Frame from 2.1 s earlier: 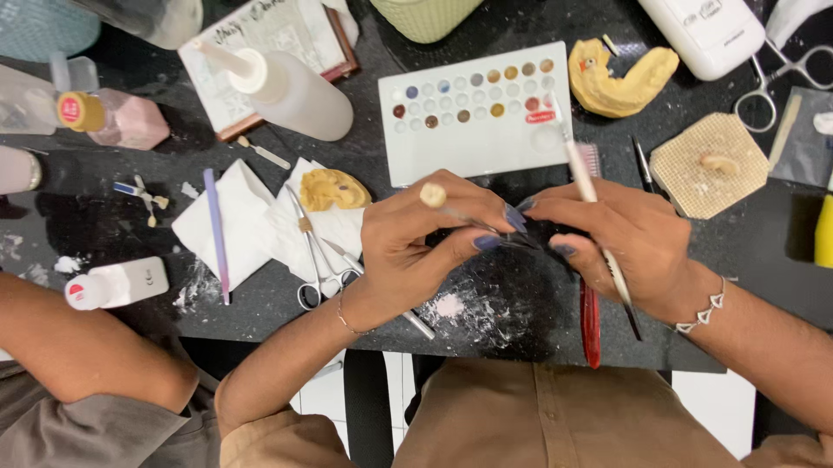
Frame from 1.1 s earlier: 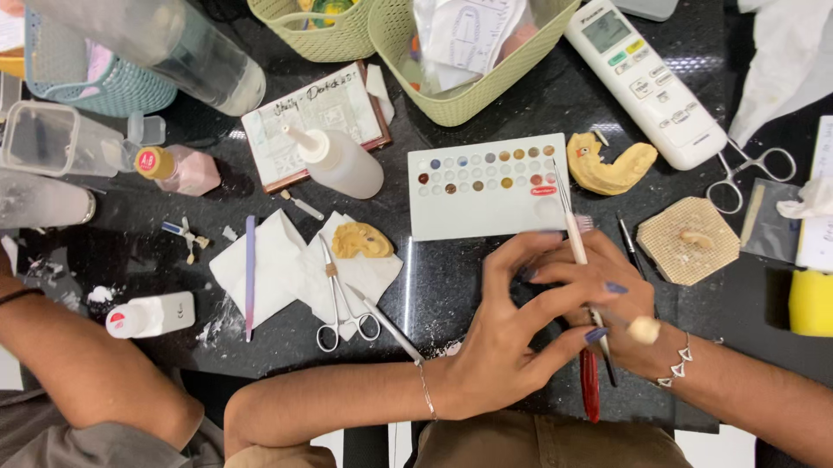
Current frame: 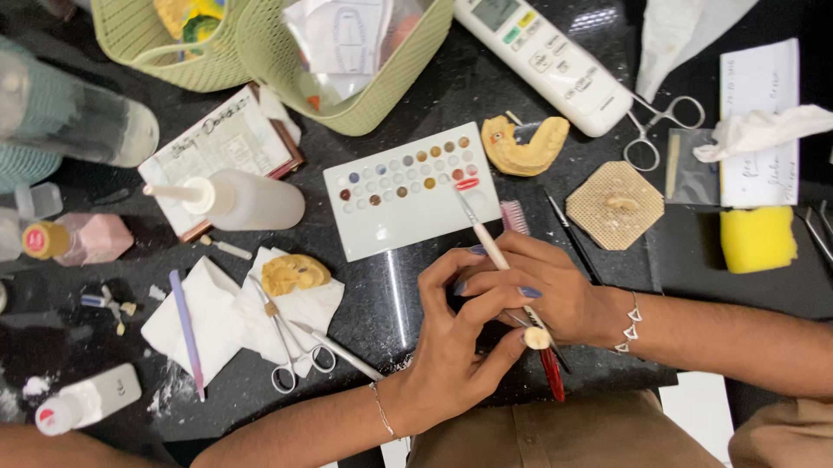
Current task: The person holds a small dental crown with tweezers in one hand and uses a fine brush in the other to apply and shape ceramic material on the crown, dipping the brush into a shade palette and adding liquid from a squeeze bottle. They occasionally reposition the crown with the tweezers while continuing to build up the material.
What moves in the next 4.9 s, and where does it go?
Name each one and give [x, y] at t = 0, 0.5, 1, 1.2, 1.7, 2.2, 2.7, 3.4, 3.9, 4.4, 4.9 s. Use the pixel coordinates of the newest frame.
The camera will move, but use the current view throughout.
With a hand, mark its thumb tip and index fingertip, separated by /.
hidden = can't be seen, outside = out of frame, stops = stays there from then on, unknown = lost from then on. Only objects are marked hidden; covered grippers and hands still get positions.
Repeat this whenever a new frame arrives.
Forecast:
white-handled fine brush: [508, 276] [500, 275] [504, 274] [505, 273] [513, 273] [533, 266] [540, 269] [545, 263] [540, 269] [532, 269] [534, 267]
curved metal tweezers: [505, 312] [494, 312] [507, 314] [509, 314] [518, 312] [542, 302] [544, 309] [540, 298] [539, 307] [535, 316] [539, 311]
small ivory dental crown: [538, 338] [524, 338] [538, 339] [541, 341] [554, 337] [590, 321] [590, 334] [585, 315] [578, 328] [569, 340] [575, 331]
left hand: [522, 332]/[520, 292] [516, 336]/[513, 292] [523, 336]/[519, 293] [526, 335]/[523, 292] [531, 335]/[529, 291] [547, 329]/[542, 287] [551, 331]/[544, 293] [550, 326]/[540, 289] [538, 320]/[545, 295] stops
right hand: [481, 309]/[479, 282] [479, 314]/[476, 289] [484, 314]/[477, 286] [486, 314]/[479, 286] [492, 306]/[480, 280] [509, 296]/[501, 276] [515, 294]/[504, 270] [517, 290]/[503, 263] [508, 308]/[497, 272] stops

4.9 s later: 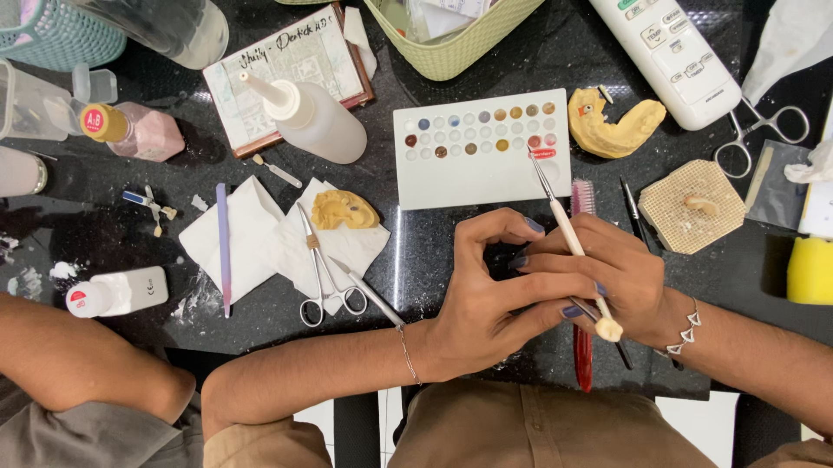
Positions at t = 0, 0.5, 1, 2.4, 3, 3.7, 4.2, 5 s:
white-handled fine brush: [579, 257] [589, 254] [632, 238] [682, 250] [684, 253] [685, 330] [688, 348] [679, 346]
curved metal tweezers: [575, 302] [567, 282] [516, 237] [457, 222] [461, 214] [465, 229] [468, 250] [467, 259]
small ivory dental crown: [609, 329] [597, 296] [511, 196] [513, 195] [510, 179] [526, 210] [535, 240] [538, 250]
left hand: [571, 311]/[584, 291] [568, 295]/[577, 276] [514, 246]/[517, 237] [469, 214]/[489, 211] [470, 207]/[495, 202] [480, 227]/[495, 214] [476, 252]/[494, 227] [475, 264]/[498, 237]
right hand: [538, 297]/[535, 258] [542, 287]/[549, 253] [601, 271]/[609, 220] [592, 215]/[602, 202] [599, 217]/[608, 207] [649, 343]/[639, 301] [643, 353]/[636, 311] [610, 345]/[604, 304]

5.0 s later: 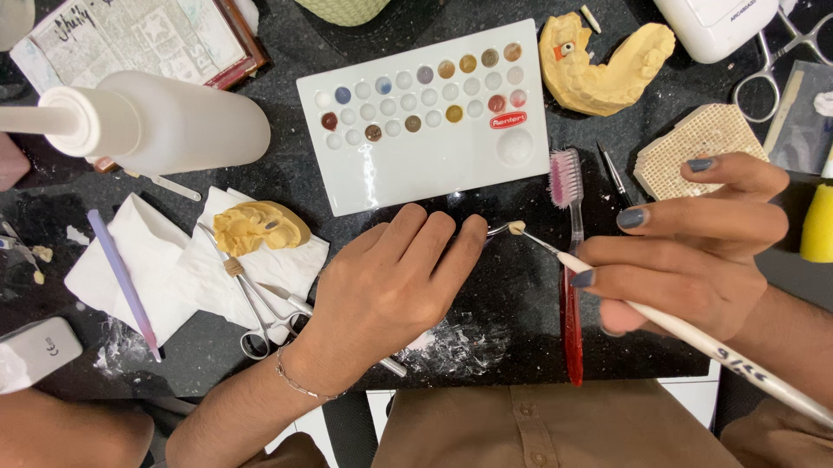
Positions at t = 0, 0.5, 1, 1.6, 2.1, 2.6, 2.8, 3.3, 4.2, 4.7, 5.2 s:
white-handled fine brush: [683, 330] [674, 339] [679, 347] [671, 349] [696, 234] [685, 244] [712, 297] [695, 245] [645, 341] stops
curved metal tweezers: [436, 247] [435, 249] [437, 250] [437, 251] [422, 236] [395, 224] [397, 223] [408, 220] stops
small ivory dental crown: [517, 227] [518, 229] [519, 230] [519, 231] [512, 223] [488, 210] [489, 213] [499, 210] [486, 195] stops
left hand: [445, 251]/[469, 217] [446, 254]/[470, 219] [448, 253]/[471, 219] [452, 253]/[471, 222] [420, 236]/[459, 207] [402, 207]/[432, 193] [402, 212]/[435, 198] [396, 219]/[443, 185] [412, 212]/[441, 188] [403, 218]/[443, 191] [406, 220]/[444, 194]
right hand: [605, 335]/[596, 281] [602, 351]/[598, 283] [607, 364]/[605, 289] [588, 353]/[591, 285] [617, 209]/[624, 194] [607, 218]/[610, 206] [634, 246]/[646, 241] [609, 211]/[611, 200] [599, 335]/[593, 295] [585, 323]/[584, 282] [588, 327]/[582, 285]

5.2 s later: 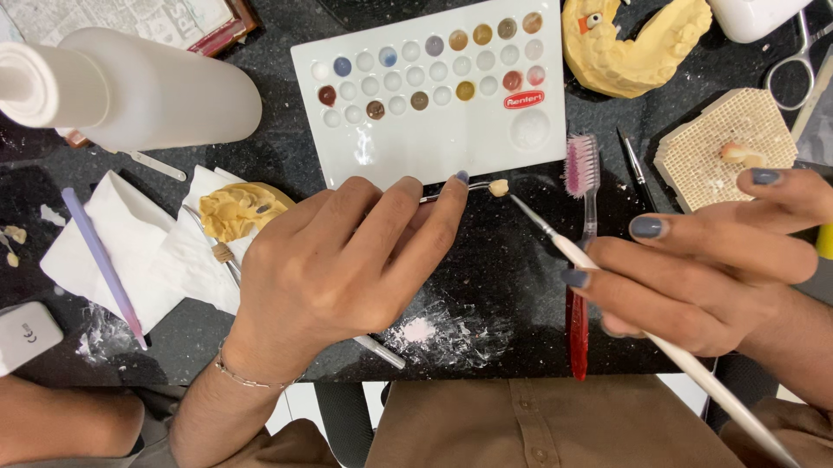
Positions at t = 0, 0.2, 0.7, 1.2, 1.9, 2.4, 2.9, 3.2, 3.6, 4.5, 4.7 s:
white-handled fine brush: [655, 338] [677, 341] [665, 338] [651, 340] [661, 340] [682, 338] [672, 342] [671, 344] [674, 342] [684, 335] [674, 338]
curved metal tweezers: [409, 203] [410, 205] [412, 208] [412, 210] [415, 211] [416, 214] [419, 216] [419, 215] [419, 218] stops
small ivory dental crown: [498, 187] [500, 190] [501, 192] [502, 193] [505, 194] [505, 194] [505, 195] [505, 195] [508, 198] stops
left hand: [409, 207]/[450, 180] [413, 207]/[452, 180] [421, 212]/[453, 184] [419, 213]/[454, 186] [423, 216]/[458, 189] [423, 220]/[463, 187] [422, 223]/[465, 189] [423, 223]/[465, 190] [422, 229]/[467, 192] [430, 223]/[469, 193] [432, 223]/[472, 195]
right hand: [594, 321]/[589, 277] [597, 325]/[596, 284] [602, 335]/[598, 283] [598, 332]/[587, 280] [606, 339]/[595, 285] [621, 336]/[612, 288] [607, 335]/[606, 289] [593, 337]/[593, 281] [605, 334]/[602, 283] [616, 328]/[611, 285] [608, 325]/[606, 277]

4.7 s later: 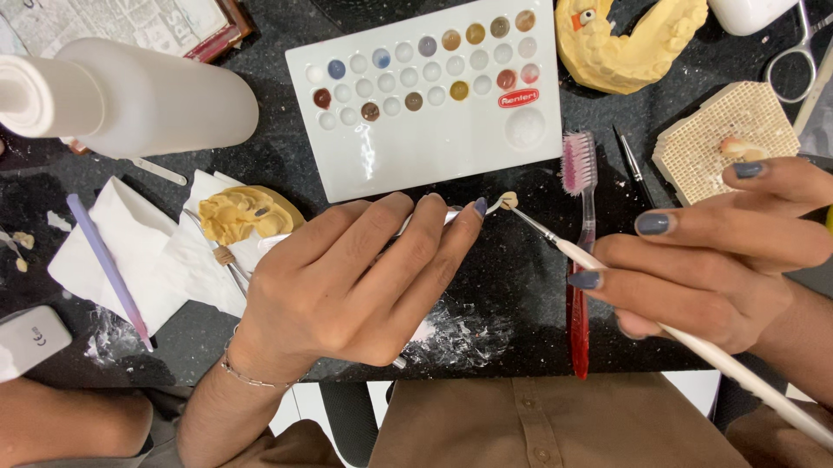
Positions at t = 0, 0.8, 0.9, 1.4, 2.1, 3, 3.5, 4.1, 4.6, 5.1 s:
white-handled fine brush: [677, 335] [679, 340] [677, 338] [695, 333] [697, 376] [690, 381] [688, 380] [709, 339] [718, 329] [713, 329]
curved metal tweezers: [413, 222] [413, 224] [413, 223] [378, 228] [368, 256] [366, 254] [365, 253] [379, 179] [395, 156] [346, 130]
small ivory dental crown: [509, 200] [510, 202] [509, 202] [518, 246] [517, 268] [515, 269] [514, 269] [482, 295] [465, 288] [408, 201]
left hand: [429, 224]/[469, 195] [432, 223]/[471, 196] [432, 227]/[471, 197] [429, 226]/[467, 220] [433, 234]/[451, 250] [436, 232]/[453, 251] [435, 235]/[452, 251] [432, 237]/[455, 229] [440, 224]/[430, 189] [361, 177]/[249, 152]
right hand: [609, 323]/[608, 275] [621, 335]/[613, 290] [615, 328]/[607, 280] [687, 347]/[675, 315] [693, 400]/[683, 353] [699, 429]/[667, 372] [725, 461]/[683, 387] [733, 379]/[688, 327] [735, 384]/[692, 324] [725, 386]/[692, 322]

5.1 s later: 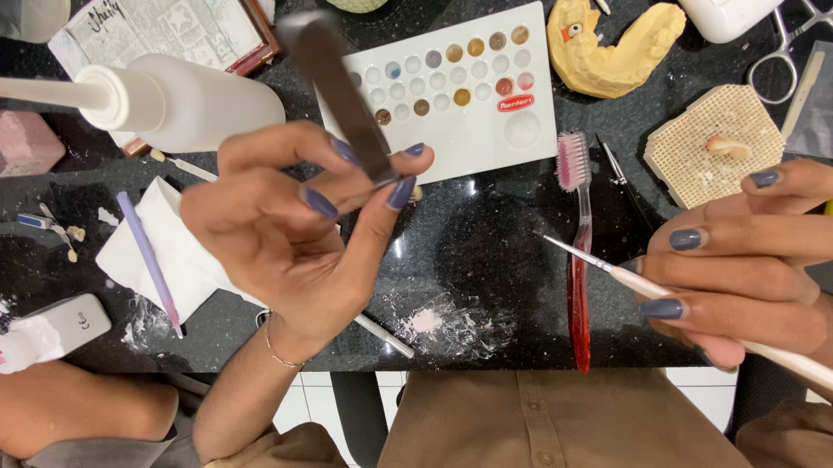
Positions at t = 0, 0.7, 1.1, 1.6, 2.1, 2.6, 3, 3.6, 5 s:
white-handled fine brush: [709, 320] [658, 325] [647, 324] [634, 331] [634, 334] [635, 338] [629, 339] [629, 339] [694, 210]
curved metal tweezers: [361, 130] [381, 135] [375, 125] [368, 130] [363, 129] [367, 132] [374, 132] [377, 132] [385, 127]
small ivory dental crown: [415, 194] [461, 220] [459, 218] [454, 222] [452, 221] [450, 222] [445, 221] [444, 220] [429, 209]
left hand: [374, 174]/[277, 146] [410, 181]/[277, 50] [415, 183]/[274, 57] [408, 186]/[249, 64] [411, 183]/[242, 66] [413, 177]/[250, 62] [414, 179]/[257, 59] [417, 177]/[260, 61] [393, 159]/[358, 76]
right hand: [722, 375]/[689, 314] [615, 311]/[609, 289] [593, 307]/[595, 284] [578, 325]/[575, 287] [586, 338]/[574, 291] [583, 348]/[571, 303] [569, 330]/[562, 296] [573, 331]/[559, 294] [610, 190]/[612, 166]

